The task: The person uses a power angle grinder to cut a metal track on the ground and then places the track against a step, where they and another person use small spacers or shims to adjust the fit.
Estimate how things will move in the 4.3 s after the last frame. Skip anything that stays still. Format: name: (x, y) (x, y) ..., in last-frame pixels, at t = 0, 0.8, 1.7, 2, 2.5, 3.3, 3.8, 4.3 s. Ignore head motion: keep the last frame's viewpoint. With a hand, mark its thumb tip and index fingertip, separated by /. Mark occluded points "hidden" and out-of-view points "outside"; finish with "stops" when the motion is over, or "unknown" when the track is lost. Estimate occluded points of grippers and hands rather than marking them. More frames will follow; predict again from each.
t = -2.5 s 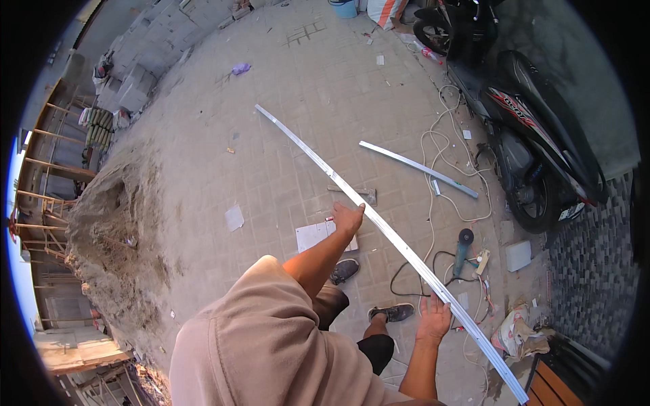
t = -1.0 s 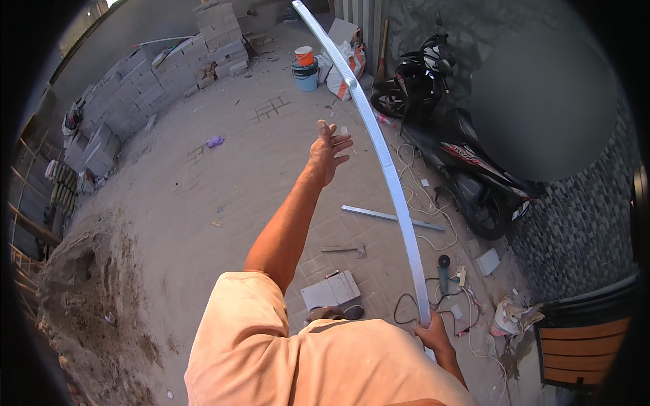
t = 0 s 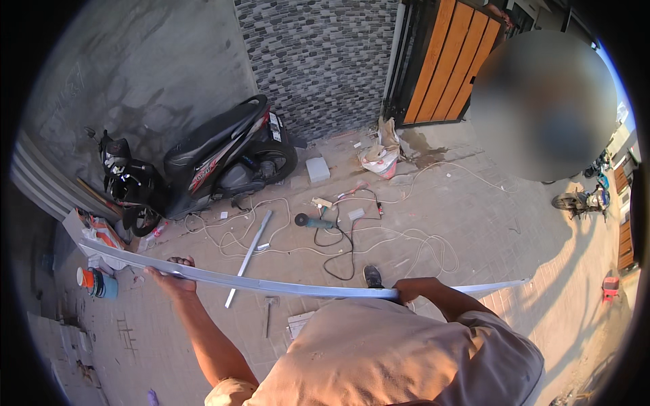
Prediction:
long silver metal track: (330, 291) (325, 294) (298, 278) (306, 272) (330, 296) (348, 300) (401, 280) (453, 243)
left hand: (144, 271)/(168, 261) (168, 254)/(191, 249) (184, 239)/(206, 242) (223, 245)/(223, 246) (200, 262)/(214, 258) (229, 231)/(245, 246) (298, 195)/(313, 213) (368, 166)/(398, 176)
right hand: (403, 306)/(395, 302) (423, 320)/(420, 317) (425, 307)/(422, 302) (426, 308)/(425, 303) (435, 326)/(433, 322) (439, 345)/(435, 341) (468, 332)/(464, 330) (496, 307)/(498, 302)

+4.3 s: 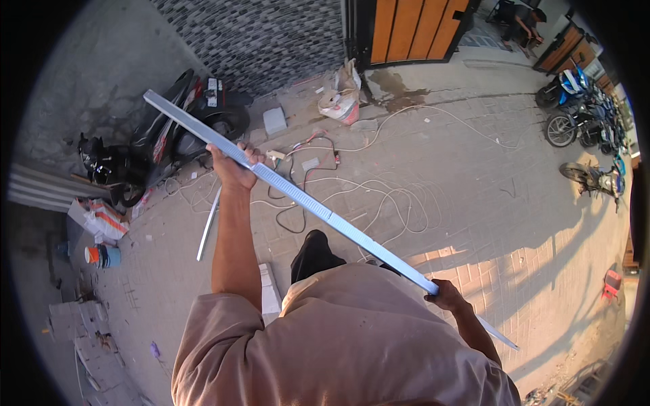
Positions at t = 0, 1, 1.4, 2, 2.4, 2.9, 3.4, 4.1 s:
long silver metal track: (333, 219) (380, 174) (418, 162) (473, 123) (477, 115) (491, 111) (499, 106) (514, 79)
left hand: (206, 145)/(241, 148) (294, 89)/(316, 103) (327, 79)/(348, 95) (410, 68)/(419, 74) (418, 81)/(422, 83) (394, 85)/(398, 87) (389, 93)/(387, 101) (471, 89)/(469, 97)
right hand: (425, 300)/(431, 293) (437, 273)/(439, 266) (474, 246)/(470, 240) (519, 190)/(525, 187) (528, 155)/(534, 151) (548, 131)/(543, 135) (511, 97)/(508, 101) (519, 69)/(520, 74)

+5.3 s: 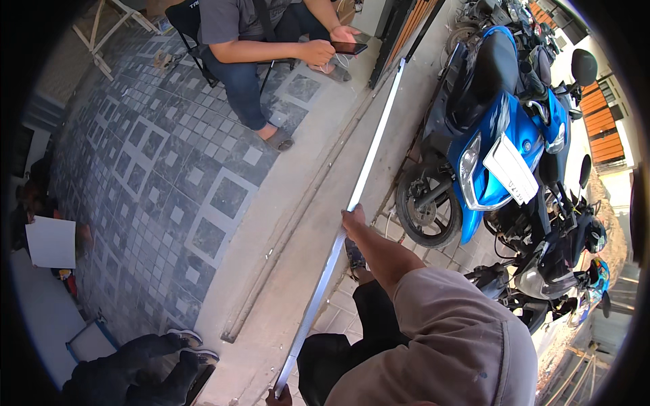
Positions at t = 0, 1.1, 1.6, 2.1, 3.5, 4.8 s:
long silver metal track: (340, 239) (327, 195) (322, 185) (312, 208) (303, 203) (303, 203)
left hand: (265, 386)/(274, 381) (261, 311)/(269, 308) (292, 325)/(298, 328) (332, 309)/(329, 309) (339, 326)/(331, 318) (335, 386)/(335, 386)
right hand: (343, 211)/(352, 209) (331, 172)/(339, 168) (326, 171)/(335, 167) (330, 164)/(336, 167) (363, 241)/(370, 246) (430, 312)/(431, 310)

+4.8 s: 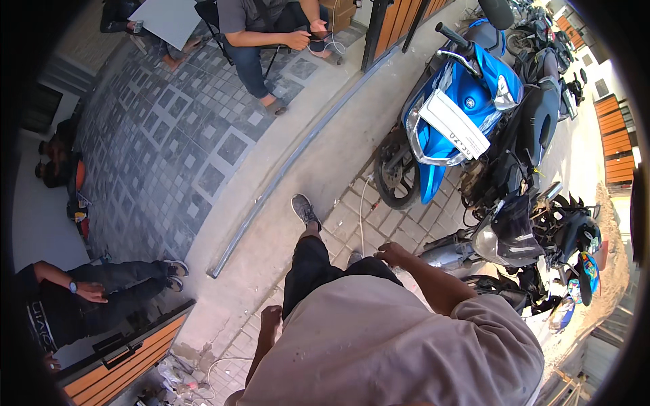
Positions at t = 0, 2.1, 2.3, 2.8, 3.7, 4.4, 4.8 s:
long silver metal track: (284, 167) (331, 130) (329, 133) (331, 135) (294, 163) stops
left hand: (281, 311)/(282, 313) (345, 103)/(342, 102) (345, 104)/(342, 102) (346, 104)/(344, 100) (321, 202)/(320, 194) (299, 264)/(299, 258) (294, 296)/(293, 287)
right hand: (376, 253)/(380, 254) (350, 89)/(364, 86) (352, 90)/(365, 87) (351, 89)/(365, 88) (365, 162)/(374, 165) (296, 201)/(298, 200) (293, 246)/(294, 243)

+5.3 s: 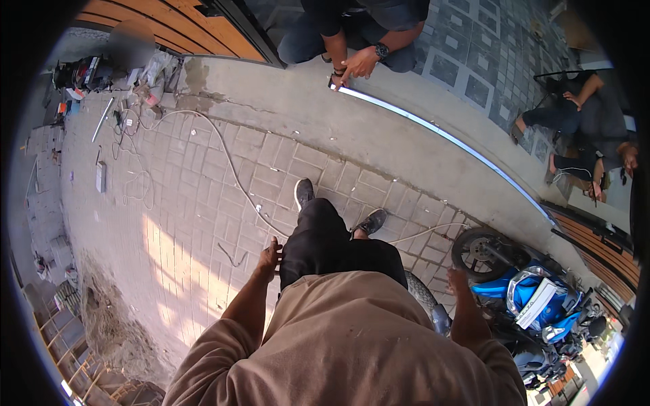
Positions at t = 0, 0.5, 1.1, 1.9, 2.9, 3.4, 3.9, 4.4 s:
reddish ceramic tile strip: hidden hidden hidden hidden (132, 51) (162, 46) (153, 53) (101, 82)
left hand: (280, 242)/(285, 251) (190, 242)/(195, 246) (180, 264)/(186, 265) (137, 242)/(141, 244) (109, 108)/(111, 108) (125, 101)/(128, 102) (124, 100)/(126, 101) (109, 98)/(113, 96)
right hand: (448, 269)/(448, 272) (334, 211)/(334, 210) (250, 176)/(252, 176) (125, 125)/(127, 125) (134, 73)/(136, 72) (170, 51)/(174, 46) (161, 58)/(162, 56) (110, 92)/(112, 91)

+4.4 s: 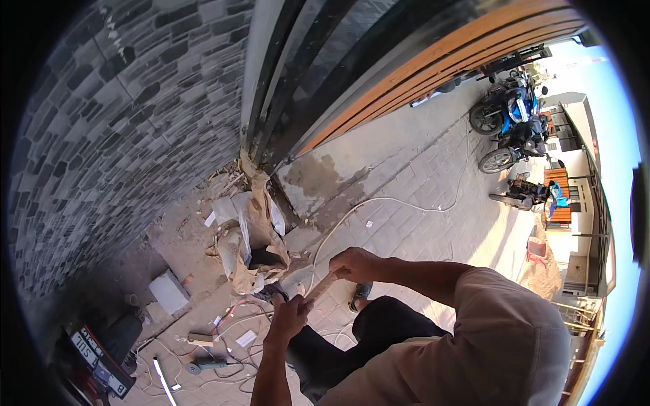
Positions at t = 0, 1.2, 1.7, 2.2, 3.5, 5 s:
reddish ceramic tile strip: (320, 288) (483, 183) (489, 156) (452, 126) (433, 116) (440, 136)
left hand: (312, 305)/(304, 300) (490, 194)/(484, 192) (502, 156)/(501, 160) (453, 127)/(449, 128) (424, 118)/(422, 119) (425, 123)/(422, 122)
right hand: (341, 277)/(338, 272) (488, 229)/(484, 226) (509, 165)/(506, 167) (455, 125)/(454, 125) (437, 115)/(437, 115) (431, 117)/(428, 114)

